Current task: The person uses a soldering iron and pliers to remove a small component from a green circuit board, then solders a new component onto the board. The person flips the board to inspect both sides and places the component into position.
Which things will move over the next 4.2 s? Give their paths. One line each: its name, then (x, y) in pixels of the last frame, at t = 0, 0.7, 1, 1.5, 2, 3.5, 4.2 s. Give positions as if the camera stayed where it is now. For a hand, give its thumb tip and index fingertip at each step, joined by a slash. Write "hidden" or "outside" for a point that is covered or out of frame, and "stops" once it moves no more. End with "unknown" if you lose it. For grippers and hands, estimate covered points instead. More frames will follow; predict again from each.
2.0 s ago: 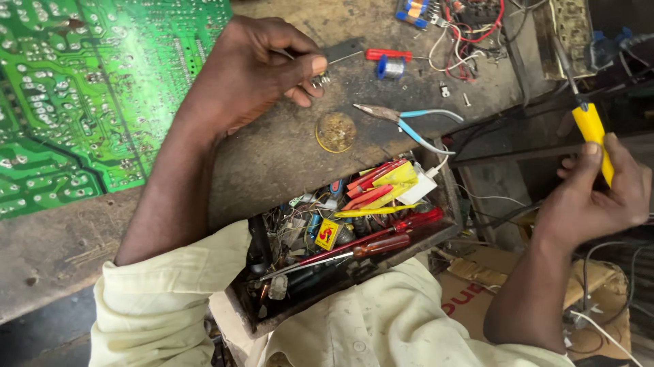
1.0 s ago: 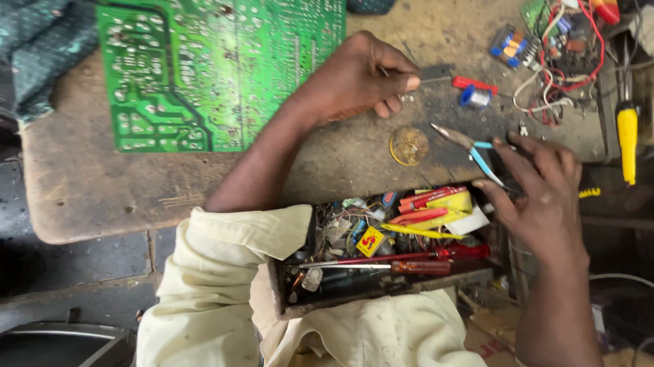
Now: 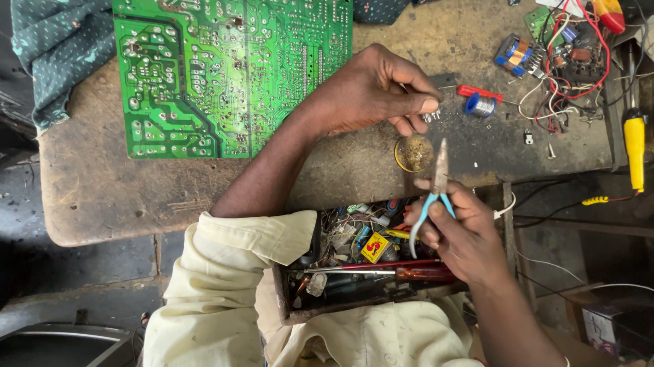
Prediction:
blue-handled pliers: (438, 194) (430, 178) (430, 177) (431, 177) (429, 176) (440, 174) (441, 173)
right hand: (436, 207)/(422, 186) (429, 193)/(413, 171) (428, 192)/(412, 170) (428, 191)/(411, 168) (426, 187)/(409, 163) (435, 186)/(424, 160) (436, 183)/(423, 157)

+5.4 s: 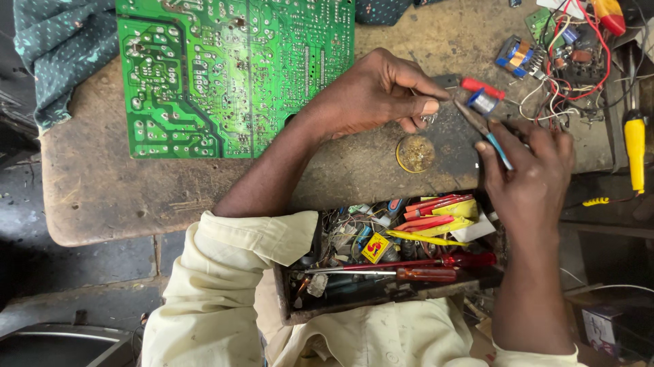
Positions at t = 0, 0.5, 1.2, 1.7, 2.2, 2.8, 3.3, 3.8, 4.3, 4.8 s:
blue-handled pliers: (488, 135) (507, 136) stops
left hand: (434, 109)/(448, 96) (432, 105)/(437, 104) (428, 109)/(432, 118) (420, 124)/(438, 106) (422, 125)/(433, 106) (422, 124)/(429, 111) (421, 121)/(427, 108) (427, 126)/(437, 104) (427, 121)/(444, 103) (416, 122)/(435, 113)
right hand: (483, 147)/(496, 127) (440, 139)/(461, 120) (431, 133)/(440, 114) (437, 126)/(440, 114) (437, 123)/(440, 110) (435, 124)/(441, 109) (433, 128)/(439, 106) (436, 127)/(445, 105) (440, 124)/(448, 106) (437, 125)/(442, 108)

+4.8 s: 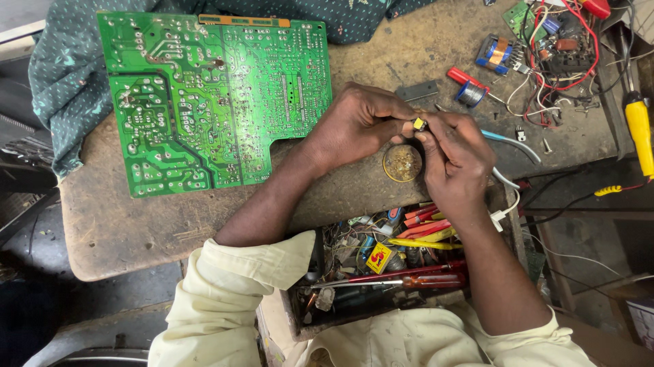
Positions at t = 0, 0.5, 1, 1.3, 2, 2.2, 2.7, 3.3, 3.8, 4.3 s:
small yellow and black transformer: (419, 123) (415, 125) (418, 122) (421, 121) (443, 45) stops
blue transformer with copper band: (497, 54) (497, 54) (497, 54) (497, 54) (499, 51) (500, 50) (454, 86) (412, 111) (410, 114) (408, 116)
round yellow flux tin: (402, 163) (402, 163) (402, 163) (402, 163) (402, 163) (402, 163) (402, 163) (402, 163) (408, 159) (429, 135)
left hand: (404, 130)/(420, 119) (396, 128)/(413, 126) (408, 124)/(423, 113) (410, 113)/(419, 90) (411, 141)/(408, 106) (413, 131)/(410, 91) (419, 117)/(428, 48) (403, 136)/(434, 80) (405, 134)/(433, 87) (404, 140)/(423, 98)
right hand: (424, 130)/(426, 113) (423, 132)/(424, 114) (419, 131)/(425, 110) (420, 130)/(430, 114) (515, 64)/(532, 22) (512, 70)/(525, 33) (461, 112)/(494, 72) (411, 174)/(444, 122) (406, 178)/(427, 142) (416, 153)/(449, 114)

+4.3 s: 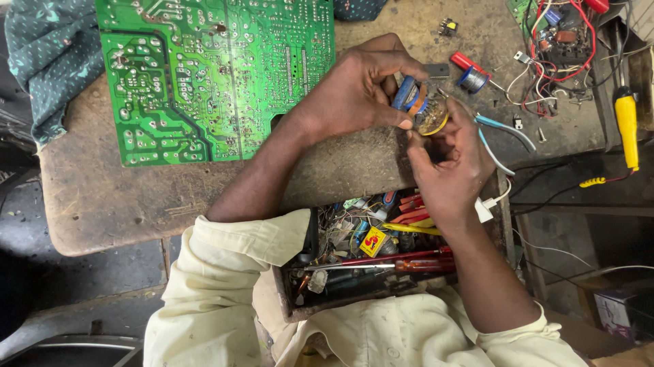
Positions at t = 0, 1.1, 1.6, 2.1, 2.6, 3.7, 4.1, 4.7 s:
yellow-handled soldering iron: (624, 102) (624, 102) (624, 102) (624, 102) outside (525, 176) (517, 172) (516, 177)
blue transformer with copper band: (411, 97) (413, 94) (413, 75) (397, 82) (395, 96) (390, 106) stops
round yellow flux tin: (430, 116) (429, 111) (429, 112) (416, 126) stops
left hand: (404, 123)/(426, 79) (413, 118)/(427, 78) (417, 96)/(421, 51) (404, 47)/(390, 76) (426, 67)/(405, 92) (419, 69)/(406, 79) stops
right hand: (415, 136)/(450, 97) (414, 128)/(450, 98) (413, 129)/(453, 99) (614, 149)/outside outside (554, 202)/(564, 193) (544, 194)/(558, 188) (547, 200)/(557, 196)

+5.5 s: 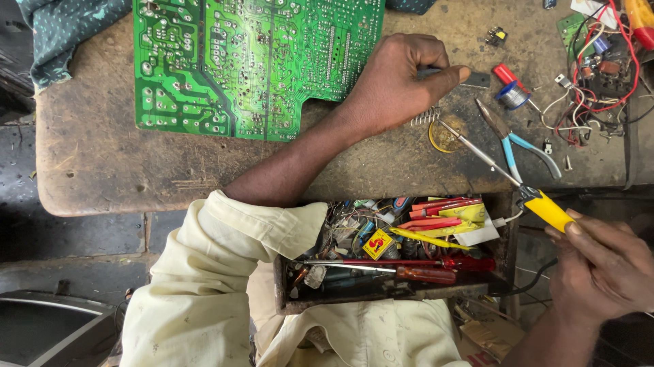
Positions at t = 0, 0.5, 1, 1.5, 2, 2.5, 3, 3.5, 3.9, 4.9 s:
yellow-handled soldering iron: (535, 204) (524, 197) (539, 204) (539, 204) (538, 203) (536, 204) (561, 186) (532, 204) (526, 201) (526, 201)
left hand: (462, 76)/(438, 87) (465, 77)/(438, 91) (466, 73)/(438, 86) (465, 75)/(438, 88) (467, 74)/(438, 88) (467, 75)/(437, 91) (467, 63)/(426, 86) (468, 57)/(421, 82) stops
right hand: (557, 227)/(570, 226) (559, 219)/(566, 220) (568, 228)/(577, 227) (568, 228)/(576, 226) (564, 227)/(573, 226) (567, 233)/(575, 231) (611, 233)/(601, 222) (554, 233)/(562, 227) stops

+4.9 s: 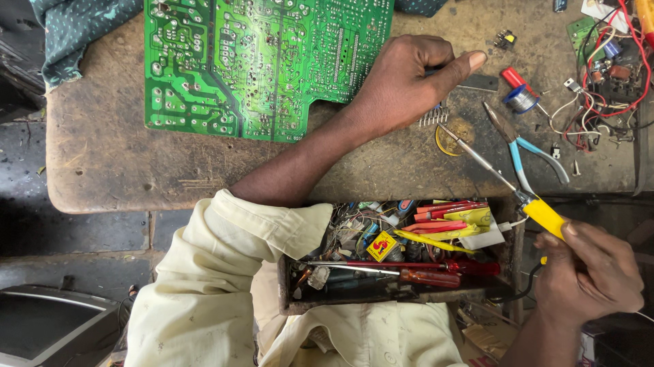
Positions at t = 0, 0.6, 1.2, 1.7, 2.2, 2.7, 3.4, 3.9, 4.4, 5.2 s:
yellow-handled soldering iron: (531, 206) (530, 208) (526, 209) (537, 214) (529, 210) (523, 211) (532, 200) (554, 199) (576, 198) (526, 204)
blue transformer with copper band: (433, 111) (431, 112) (429, 113) (431, 112) (433, 114) (431, 113) (437, 111) (443, 101) (444, 105) (436, 109)
left hand: (475, 62)/(425, 87) (474, 62)/(426, 89) (471, 62)/(429, 90) (471, 59)/(429, 88) (473, 63)/(432, 88) (469, 62)/(430, 93) (476, 63)/(458, 76) (479, 54)/(444, 81) (475, 55)/(448, 77) (469, 57)/(430, 87)
right hand: (558, 235)/(563, 232) (558, 234)/(560, 232) (556, 233)/(557, 237) (566, 237)/(567, 236) (561, 235)/(561, 235) (555, 237)/(554, 242) (547, 213)/(557, 212) unknown

